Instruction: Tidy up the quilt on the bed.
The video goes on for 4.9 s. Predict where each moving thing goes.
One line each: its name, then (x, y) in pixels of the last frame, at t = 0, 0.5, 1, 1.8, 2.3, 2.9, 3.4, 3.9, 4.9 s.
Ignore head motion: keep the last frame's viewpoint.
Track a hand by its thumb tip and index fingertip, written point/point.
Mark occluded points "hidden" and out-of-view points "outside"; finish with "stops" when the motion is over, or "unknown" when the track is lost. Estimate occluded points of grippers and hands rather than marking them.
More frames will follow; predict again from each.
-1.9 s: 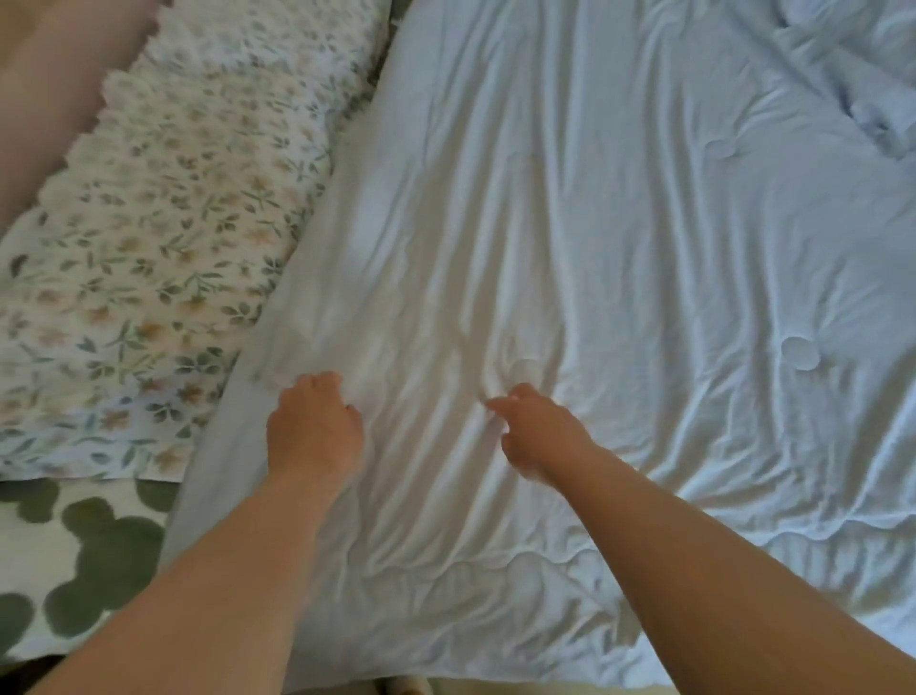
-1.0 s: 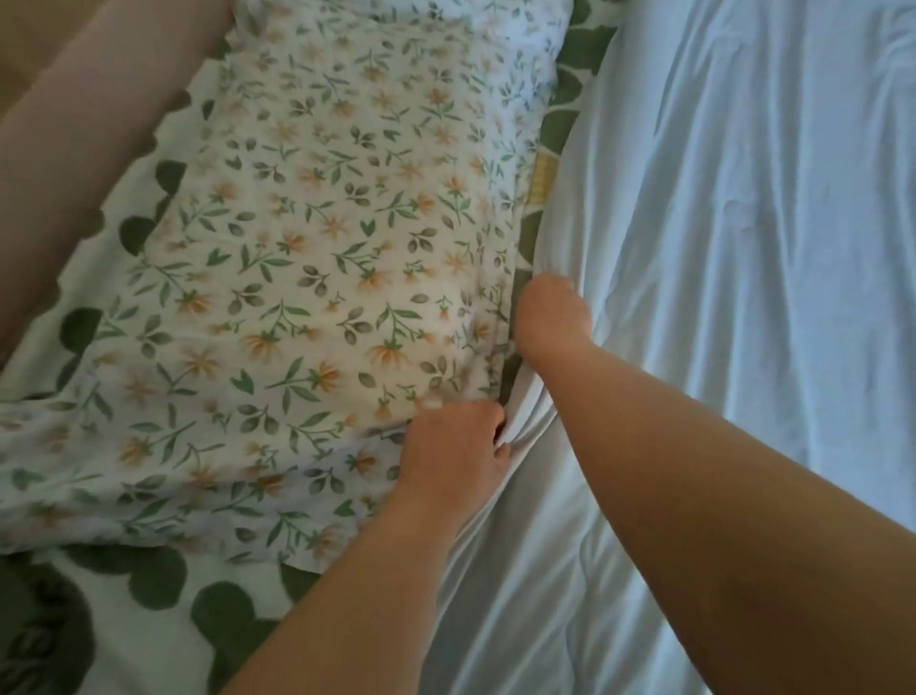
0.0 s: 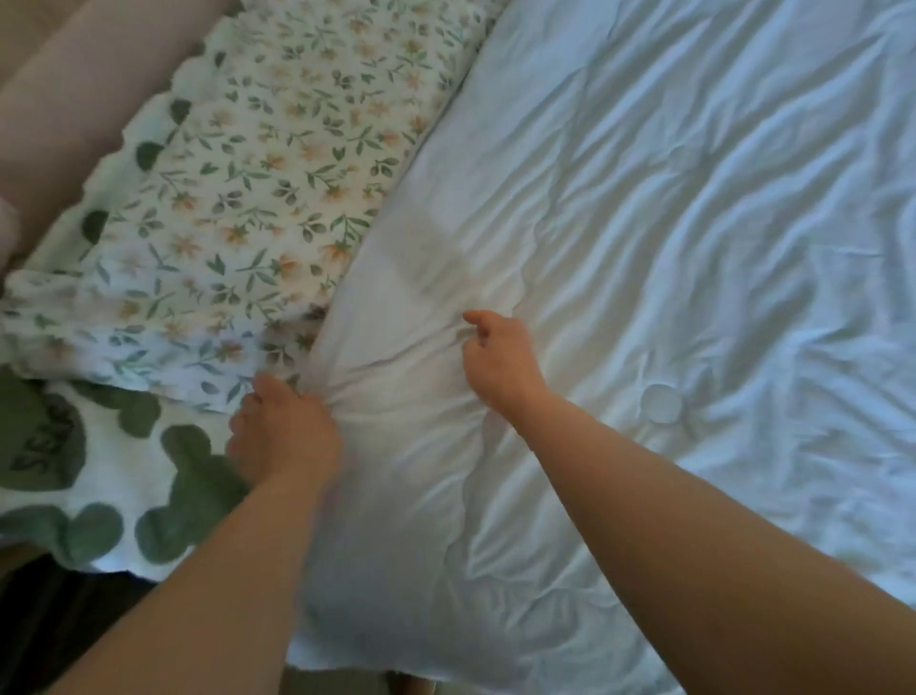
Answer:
light gray-blue quilt: (716, 244) (816, 332) outside outside outside outside outside outside outside
left hand: (303, 389)/(269, 384) (539, 613)/(497, 534) outside/(677, 623) outside outside outside outside outside outside
right hand: (472, 343)/(463, 318) (612, 604)/(630, 503) outside/(814, 633) outside outside outside outside outside outside

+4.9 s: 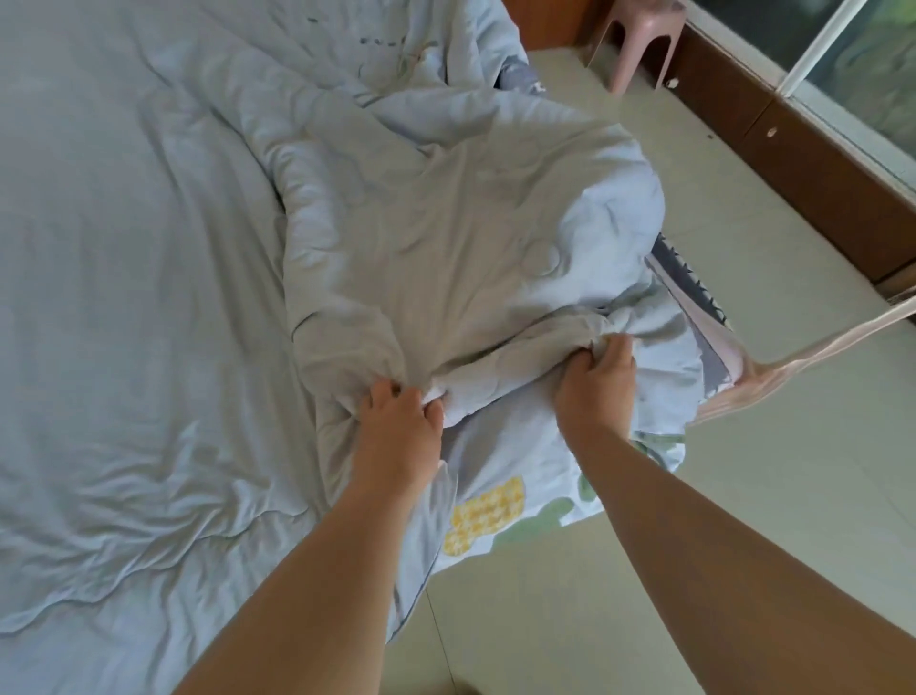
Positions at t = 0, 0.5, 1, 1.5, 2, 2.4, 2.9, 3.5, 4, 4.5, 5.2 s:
light gray-blue quilt: (243, 244) (116, 223) (156, 233) (270, 239) (355, 228) (355, 228) (355, 228) (355, 228) (355, 228) (355, 228) (164, 274)
white bed sheet with green bear print: (522, 509) (522, 509) (522, 509) (522, 509) (573, 455) (600, 447) (609, 372) (637, 345) (636, 344) (634, 321) (634, 321)
purple floral mattress pad: (708, 358) (708, 358) (708, 358) (638, 283) (668, 238) (632, 241) (698, 239) (671, 186) (662, 198) (633, 164) (633, 164)
left hand: (431, 398)/(425, 405) (262, 415)/(211, 360) (443, 409)/(455, 322) (492, 417)/(463, 363) (594, 440)/(564, 395) (595, 419)/(568, 396) (588, 416)/(569, 395) (587, 414)/(571, 391) (622, 417)/(623, 425) (501, 405)/(482, 358) (336, 389)/(224, 355)
right hand: (592, 356)/(590, 350) (258, 330)/(246, 330) (516, 359)/(530, 337) (612, 362)/(595, 332) (690, 347)/(716, 263) (653, 345)/(628, 317) (712, 332)/(703, 283) (774, 335)/(785, 306) (760, 361)/(766, 351) (653, 369)/(631, 329) (427, 346)/(395, 320)

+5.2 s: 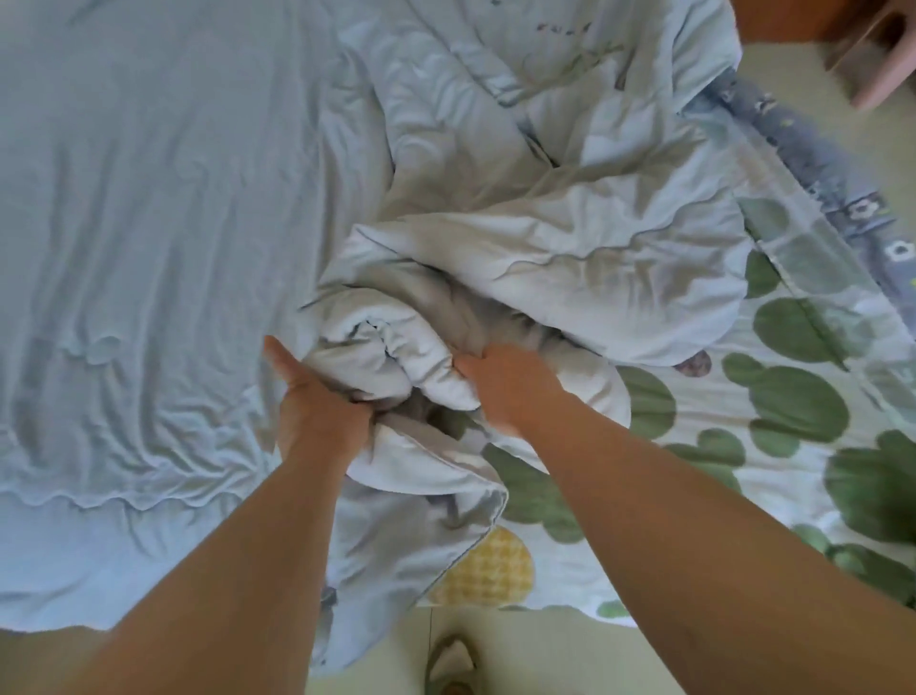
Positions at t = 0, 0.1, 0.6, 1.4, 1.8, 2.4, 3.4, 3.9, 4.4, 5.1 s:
light gray-blue quilt: (272, 244) (272, 253) (391, 278) (406, 344) (384, 333) (402, 346) (464, 344) (466, 341) (324, 228) (324, 228)
left hand: (367, 404)/(275, 342) (403, 432)/(365, 401) (674, 574)/(654, 531) (524, 594)/(496, 514) (516, 668)/(519, 644) (670, 554)/(575, 511) (800, 581)/(775, 568) (866, 610)/(830, 585) outside/(901, 595) unknown
right hand: (473, 387)/(451, 348) (511, 393)/(501, 390) (822, 514)/(828, 527) (666, 589)/(595, 540) (732, 533)/(713, 512) (698, 502)/(679, 402) (841, 549)/(785, 449) (894, 517)/(851, 462) outside unknown

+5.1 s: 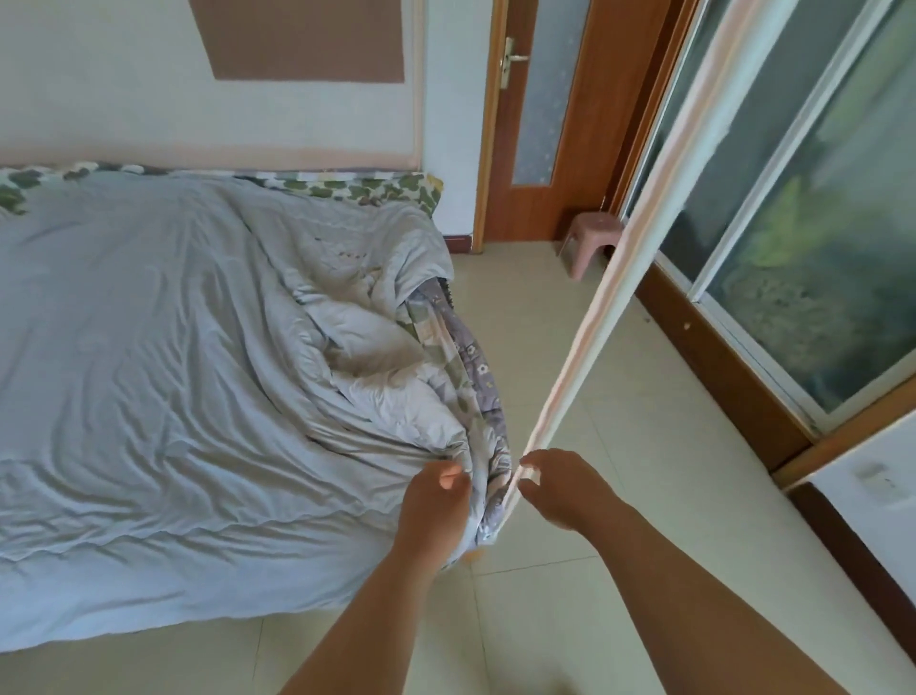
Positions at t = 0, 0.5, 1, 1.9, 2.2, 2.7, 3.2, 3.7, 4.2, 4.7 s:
white bed sheet with green bear print: (437, 337) (437, 337) (437, 337) (437, 337) (437, 337) (437, 337) (440, 343) (459, 370) (459, 360) (457, 352)
purple floral mattress pad: (482, 380) (482, 380) (482, 380) (482, 380) (482, 380) (482, 380) (482, 380) (457, 312) (454, 293) (474, 311)
left hand: (460, 471)/(469, 467) (629, 433)/(625, 432) (614, 346)/(632, 342) (537, 324)/(552, 317) (535, 361)/(548, 354) (496, 396)/(491, 403) (489, 425)/(469, 437) (504, 422)/(503, 426) (494, 374)/(482, 381) (480, 360)/(474, 359)
right hand: (523, 476)/(518, 462) (675, 417)/(655, 401) (642, 334)/(623, 326) (535, 283)/(529, 293) (520, 323)/(510, 332) (491, 363)/(484, 368) (461, 375)/(453, 380) (472, 369)/(466, 371) (471, 336)/(459, 340) (470, 304)/(463, 303)

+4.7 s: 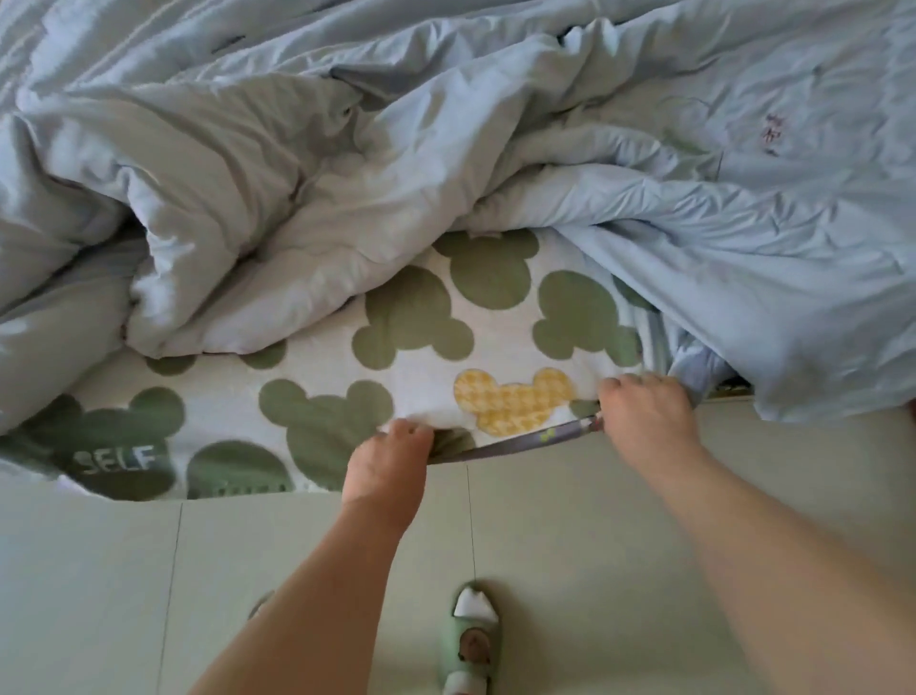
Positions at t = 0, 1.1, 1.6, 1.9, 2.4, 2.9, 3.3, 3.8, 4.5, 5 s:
light gray-blue quilt: (444, 115) (444, 115) (392, 35) (405, 97) (341, 122) (226, 102) (184, 152) (210, 190) (159, 218) (158, 218)
white bed sheet with green bear print: (401, 373) (81, 468) stops
purple floral mattress pad: (551, 434) outside stops
left hand: (403, 447)/(422, 434) (131, 254)/(138, 140) (265, 366)/(278, 355) (338, 440)/(332, 433) (49, 461)/outside outside outside (84, 474)/(124, 485) outside outside
right hand: (630, 443)/(629, 421) (381, 259)/(346, 216) (514, 324)/(523, 322) (563, 395)/(558, 397) (229, 491)/(243, 378) (260, 311)/(268, 294) (79, 474)/(111, 435) (190, 432)/(190, 432) (84, 462)/(116, 420) (78, 434)/(96, 406)

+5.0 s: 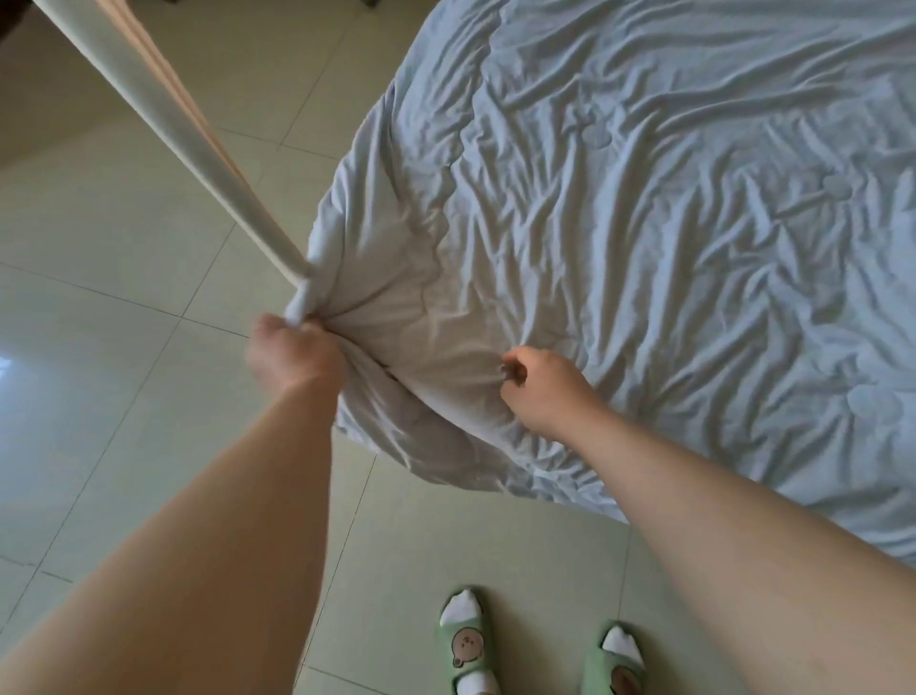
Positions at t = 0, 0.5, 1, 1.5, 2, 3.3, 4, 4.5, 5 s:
light gray-blue quilt: (658, 229) (683, 226) (631, 203) (631, 203) (805, 206) (773, 26) (704, 136) stops
white bed sheet with green bear print: (601, 410) (601, 410) (601, 410) (601, 410) (601, 410) (601, 410) outside outside outside
purple floral mattress pad: (350, 296) (350, 296) (350, 296) (350, 296) (350, 296) (350, 296) (350, 296) outside outside
left hand: (296, 325)/(297, 331) (398, 371)/(383, 385) (697, 419)/(698, 426) outside outside outside outside outside outside
right hand: (507, 373)/(500, 353) (567, 396)/(551, 367) (788, 430)/(764, 396) outside outside outside outside outside outside

